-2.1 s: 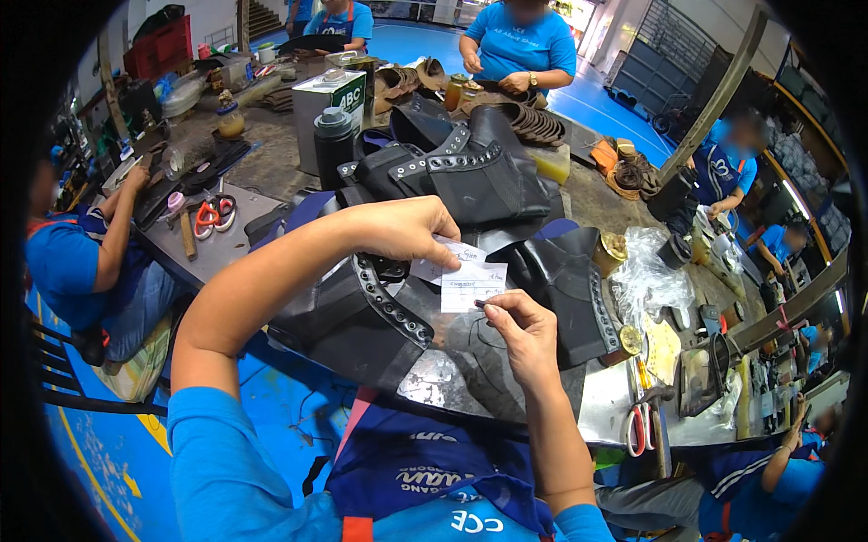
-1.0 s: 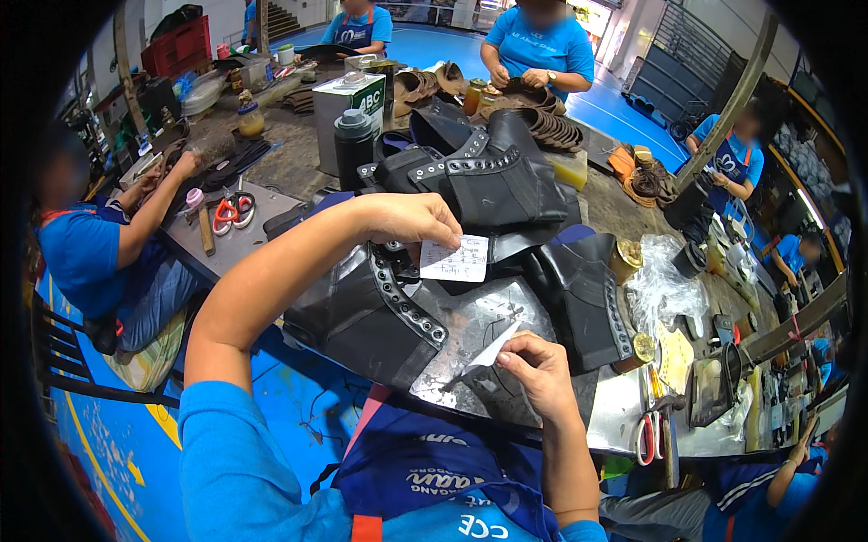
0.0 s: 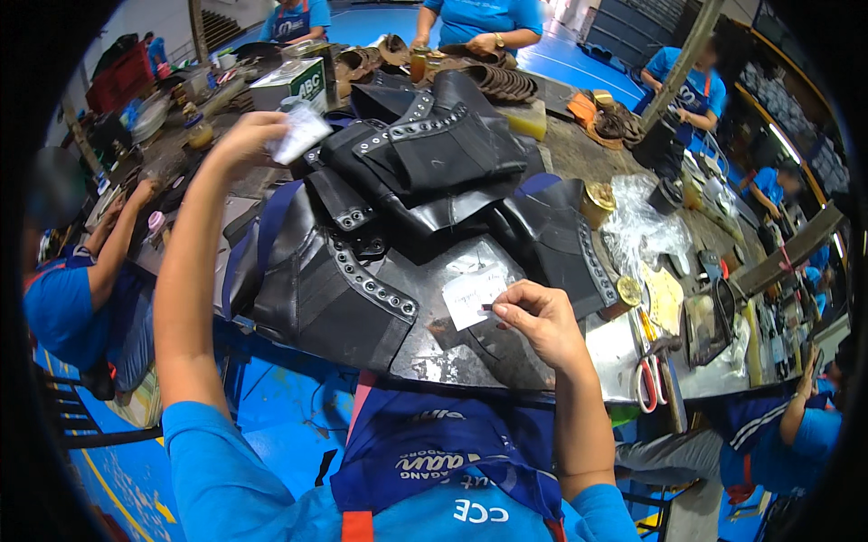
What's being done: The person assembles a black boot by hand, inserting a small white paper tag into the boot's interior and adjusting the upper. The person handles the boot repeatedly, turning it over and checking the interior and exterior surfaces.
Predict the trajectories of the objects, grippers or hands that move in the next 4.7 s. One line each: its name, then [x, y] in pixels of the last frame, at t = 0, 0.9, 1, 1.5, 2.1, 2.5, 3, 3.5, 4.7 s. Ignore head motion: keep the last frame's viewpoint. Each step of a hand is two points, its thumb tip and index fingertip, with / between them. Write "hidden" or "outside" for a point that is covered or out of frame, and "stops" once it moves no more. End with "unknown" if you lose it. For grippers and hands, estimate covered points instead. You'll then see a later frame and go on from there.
white handwritten paper slip: [473, 297] [450, 298] [456, 300] [463, 306] [486, 314] [460, 312] [459, 307] [499, 289] hidden
small dark blade: [488, 308] [464, 309] [465, 311] [483, 316] [480, 319] [478, 320] [474, 314] [508, 301] [598, 283]
inside-out black boot upper with silver eyelets: [559, 244] [559, 244] [559, 244] [559, 244] [559, 244] [559, 244] [559, 244] [559, 244] [542, 254]
left hand: [284, 133]/[295, 128] [113, 221]/[111, 217] [114, 219]/[113, 214] [115, 222]/[113, 214] [122, 240]/[118, 247] [123, 242]/[123, 249] [132, 212]/[129, 218] [481, 287]/[489, 246] [548, 214]/[520, 192]
right hand: [497, 308]/[495, 311] [474, 314]/[474, 315] [473, 314]/[473, 315] [491, 317]/[486, 316] [492, 322]/[485, 318] [484, 323]/[481, 319] [483, 316]/[478, 316] [515, 303]/[508, 303] [607, 282]/[605, 278]

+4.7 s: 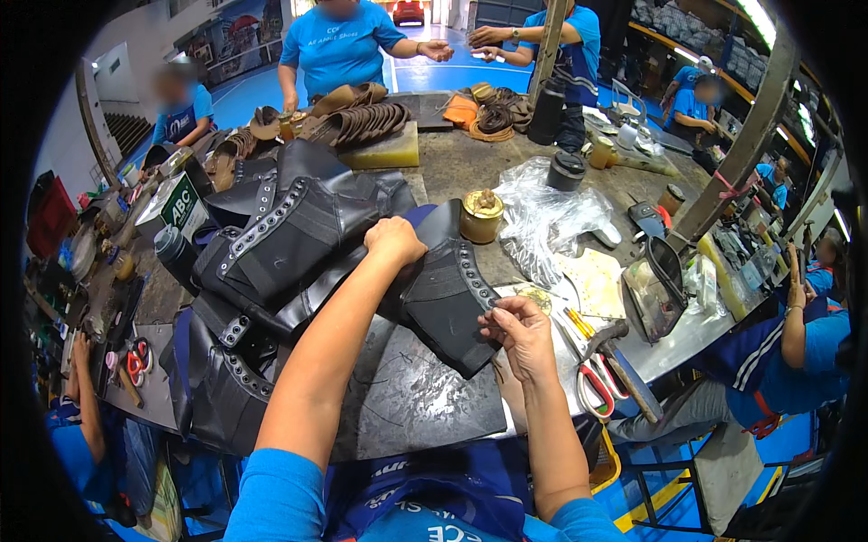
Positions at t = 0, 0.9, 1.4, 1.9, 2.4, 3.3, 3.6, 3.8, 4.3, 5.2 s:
small dark blade: [488, 313] [459, 344] [437, 367] [411, 382] [425, 359] [651, 325] [661, 314] [662, 308] [708, 344] [532, 394]
inside-out black boot upper with silver eyelets: [442, 289] [441, 323] [415, 397] [388, 403] [387, 400] [398, 230] [422, 242] [357, 252] stops
black leather boot upper: hidden hidden hidden [622, 303] [622, 303] [622, 303] [622, 303] [622, 303] [641, 245] [426, 367]
left hand: [429, 249]/[397, 236] [423, 285]/[406, 280] [358, 345]/[370, 328] [353, 370]/[369, 345] [365, 372]/[382, 343] [366, 187]/[352, 157] [404, 181]/[394, 159] [592, 240]/[572, 232] [610, 214]/[609, 209] [397, 331]/[417, 318]
right hand: [497, 309]/[496, 303] [511, 341]/[512, 332] [442, 378]/[443, 366] [417, 391]/[415, 381] [431, 366]/[431, 357] [656, 332]/[655, 325] [666, 321]/[664, 315] [667, 314]/[665, 309] [708, 353]/[710, 345] [542, 400]/[533, 391]

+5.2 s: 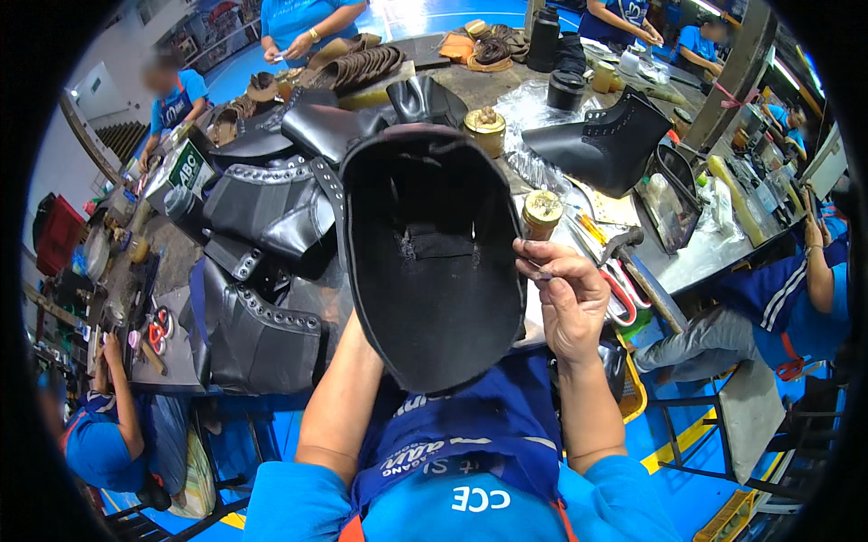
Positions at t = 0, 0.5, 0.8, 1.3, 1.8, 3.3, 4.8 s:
small dark blade: [542, 276] [532, 255] [467, 241] [460, 234] [458, 233] [474, 234] [641, 235]
black leather boot upper: [431, 257] [455, 242] [476, 252] [481, 246] [485, 246] [492, 255] [482, 234]
left hand: [404, 235]/[424, 223] [433, 236]/[447, 218] [431, 221]/[465, 219] [423, 213]/[465, 216] [416, 212]/[462, 215] [425, 198]/[469, 213] [603, 136]/[589, 99]
right hand: [554, 281]/[544, 273] [538, 265]/[532, 254] [483, 241]/[486, 234] [478, 233]/[480, 229] [477, 232]/[480, 227] [491, 234]/[489, 227] [646, 242]/[645, 236]

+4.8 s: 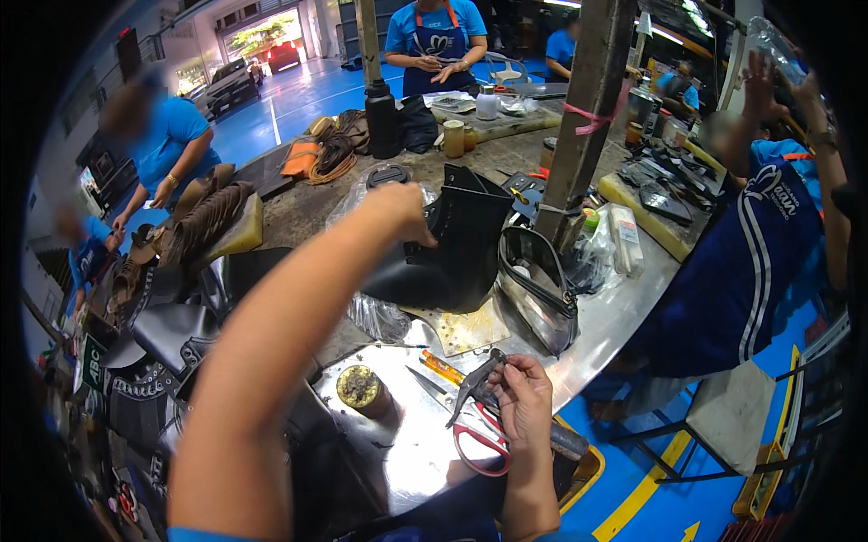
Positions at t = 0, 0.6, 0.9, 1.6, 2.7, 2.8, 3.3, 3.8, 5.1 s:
small dark blade: [502, 360] hidden hidden [197, 523] [194, 525] [193, 526] [194, 525] [196, 529] [218, 503]
black leather boot upper with yellow pull tab: [445, 251] [225, 138] [121, 437] [230, 503] [235, 505] [237, 502] [237, 504] [239, 503] [226, 510]
left hand: [429, 248]/[407, 200] [141, 81]/[154, 107] unknown
right hand: [510, 367]/[509, 358] [542, 386]/[540, 376] [477, 510]/[472, 494] [203, 521]/[197, 517] [200, 522]/[196, 519] [201, 525]/[196, 520] [200, 520]/[194, 516] [204, 528]/[198, 523] [223, 503]/[219, 498]

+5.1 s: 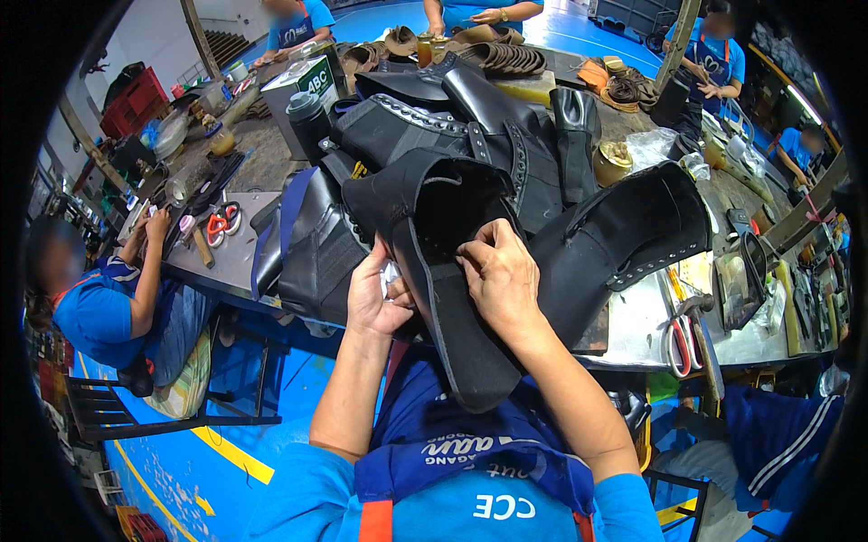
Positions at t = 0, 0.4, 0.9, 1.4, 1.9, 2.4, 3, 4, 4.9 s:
small dark blade: [457, 256] [460, 250] [490, 259] [714, 294] hidden hidden hidden [680, 243] [718, 260]
black leather boot upper with yellow pull tab: [448, 271] [441, 263] [441, 282] [380, 114] [698, 155] [637, 131] [598, 122] [598, 122] [608, 84]
left hand: [380, 239]/[395, 244] [375, 236]/[399, 239] [375, 247]/[394, 245] [271, 160]/[292, 148] [681, 117]/[668, 94] [619, 86]/[610, 69] [578, 82]/[574, 70] [577, 89]/[572, 74] [563, 104]/[575, 78]
right hand: [465, 259]/[468, 252] [472, 250]/[472, 241] [505, 260]/[501, 248] [718, 304]/[721, 292] [674, 286]/[678, 278] [659, 276]/[662, 266] [683, 257]/[684, 251] [682, 252]/[684, 249] [709, 274]/[709, 269]

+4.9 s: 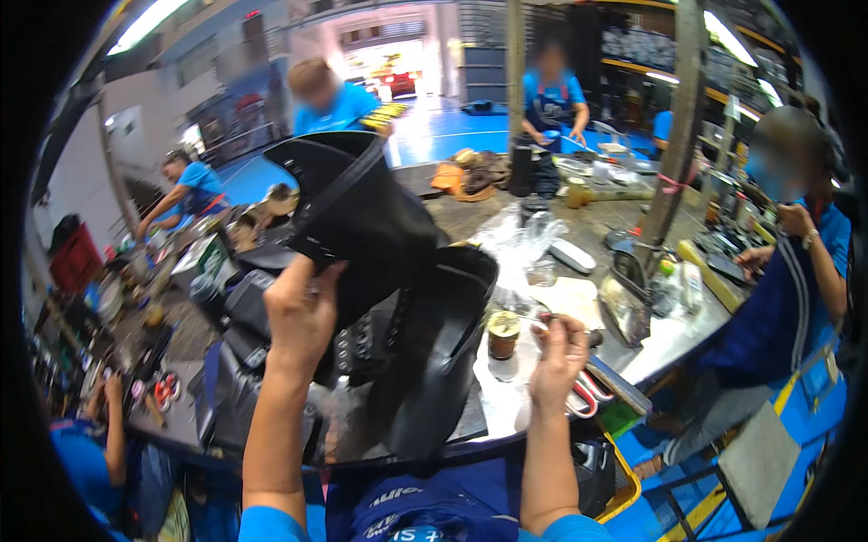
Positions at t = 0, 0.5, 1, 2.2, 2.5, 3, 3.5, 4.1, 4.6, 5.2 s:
small dark blade: [541, 312] [565, 310] [388, 324] hidden hidden [550, 320] hidden hidden hidden hidden
black leather boot upper with yellow pull tab: [359, 230] [309, 278] [282, 309] [313, 256] [300, 286] [281, 303] [287, 313] [291, 316] [288, 312] [257, 295]
left hand: [332, 265]/[329, 243] [311, 342]/[315, 335] [292, 348]/[293, 340] [289, 260]/[282, 242] [259, 285]/[253, 267] [244, 297]/[239, 279] [246, 302]/[241, 282] [247, 308]/[243, 286] [243, 309]/[239, 288] [211, 283]/[210, 262]
right hand: [555, 323]/[553, 318] [575, 315]/[575, 307] [398, 326]/[393, 316] [549, 307]/[550, 302] [563, 301]/[561, 299] [557, 319]/[556, 315] [529, 386]/[523, 378] [537, 376]/[533, 373] [523, 386]/[519, 373] [511, 326]/[496, 270]

